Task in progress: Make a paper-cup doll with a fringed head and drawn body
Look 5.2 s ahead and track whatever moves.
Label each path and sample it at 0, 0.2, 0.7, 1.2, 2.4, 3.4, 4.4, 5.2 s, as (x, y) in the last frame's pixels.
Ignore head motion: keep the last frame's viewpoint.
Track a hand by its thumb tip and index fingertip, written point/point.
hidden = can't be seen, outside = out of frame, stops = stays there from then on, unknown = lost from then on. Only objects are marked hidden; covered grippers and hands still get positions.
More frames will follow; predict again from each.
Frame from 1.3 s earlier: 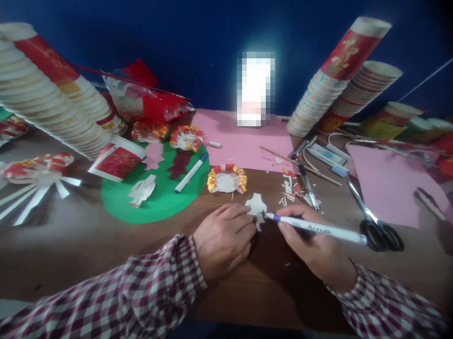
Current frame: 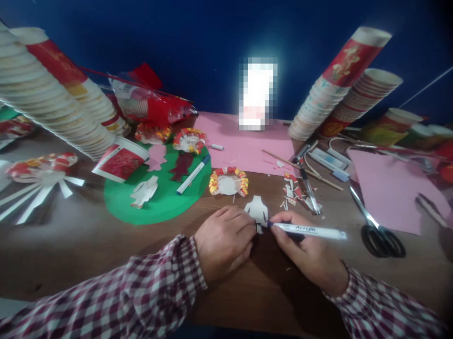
white acrylic marker with purple tip: (304, 230) (304, 230) (303, 230) (304, 231) (304, 231) (314, 228) (307, 231) (305, 230)
right hand: (275, 227)/(271, 226) (274, 227)/(270, 226) (275, 228)/(271, 228) (274, 229)/(271, 229) (274, 232)/(272, 233) (281, 225)/(280, 224) (275, 228)/(274, 227) (273, 227)/(272, 227)

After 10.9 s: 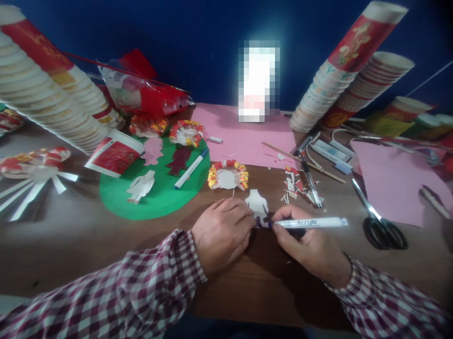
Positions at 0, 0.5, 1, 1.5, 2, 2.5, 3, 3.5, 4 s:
white acrylic marker with purple tip: (306, 223) (307, 224) (307, 224) (311, 220) (321, 215) (323, 214) stops
left hand: (251, 230)/(256, 224) (252, 230)/(256, 224) (251, 230)/(256, 224) (251, 231)/(256, 224) (249, 229)/(262, 218) (247, 230)/(256, 221) (241, 227)/(258, 213) (246, 232)/(255, 218) (252, 237)/(261, 216)
right hand: (275, 225)/(275, 226) (275, 224)/(275, 225) (275, 226)/(277, 228) (278, 221)/(280, 224) (290, 212)/(289, 214) stops

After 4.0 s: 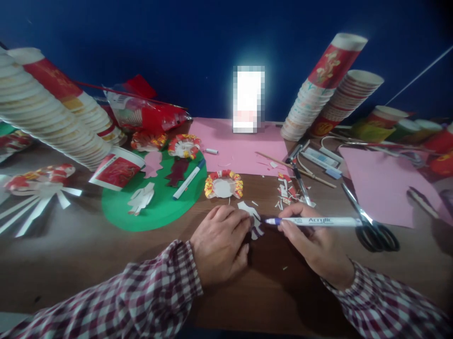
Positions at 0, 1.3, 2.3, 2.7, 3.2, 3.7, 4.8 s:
white acrylic marker with purple tip: (314, 221) (304, 230) (301, 230) (304, 227) (304, 226) (300, 230) (303, 224)
left hand: (247, 244)/(256, 223) (247, 232)/(252, 230) stops
right hand: (282, 221)/(281, 222) (273, 233)/(274, 236) (271, 234)/(270, 236) (273, 231)/(273, 234) (272, 232)/(273, 236) (271, 234)/(271, 236) (271, 227)/(274, 230)

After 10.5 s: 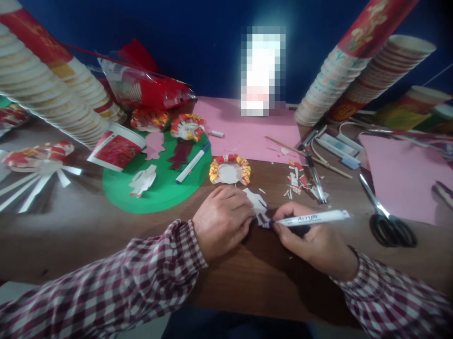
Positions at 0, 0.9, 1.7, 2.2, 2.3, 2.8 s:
white acrylic marker with purple tip: (308, 219) (312, 217) (331, 199) (338, 195) (339, 195) (356, 198)
left hand: (251, 216)/(256, 217) (251, 217)/(256, 218) (248, 218)/(255, 219) (241, 209)/(255, 212) (241, 207)/(255, 209) (250, 273)/(253, 284)
right hand: (277, 223)/(278, 226) (277, 221)/(279, 224) (302, 200)/(302, 205) (311, 195)/(312, 197) (313, 195)/(313, 196) (319, 194)/(317, 195)

